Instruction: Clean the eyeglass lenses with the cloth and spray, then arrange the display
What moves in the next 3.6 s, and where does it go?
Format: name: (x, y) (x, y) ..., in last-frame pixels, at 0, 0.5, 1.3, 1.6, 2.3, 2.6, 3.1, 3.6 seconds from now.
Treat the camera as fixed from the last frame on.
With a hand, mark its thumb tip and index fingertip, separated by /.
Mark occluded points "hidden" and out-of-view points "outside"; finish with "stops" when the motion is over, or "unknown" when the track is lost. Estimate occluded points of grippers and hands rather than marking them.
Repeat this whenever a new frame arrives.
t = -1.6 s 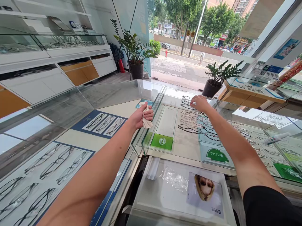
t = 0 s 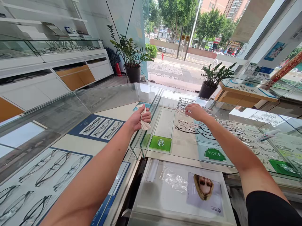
dark thin-framed eyeglasses: (186, 130) (186, 130) (184, 123) stops
right hand: (186, 112)/(186, 115) (187, 128)/(191, 127) (183, 123)/(183, 121) (184, 122)/(183, 120) (214, 133)/(210, 133) (214, 131)/(210, 132) (214, 118)/(211, 119) (207, 115)/(207, 117)

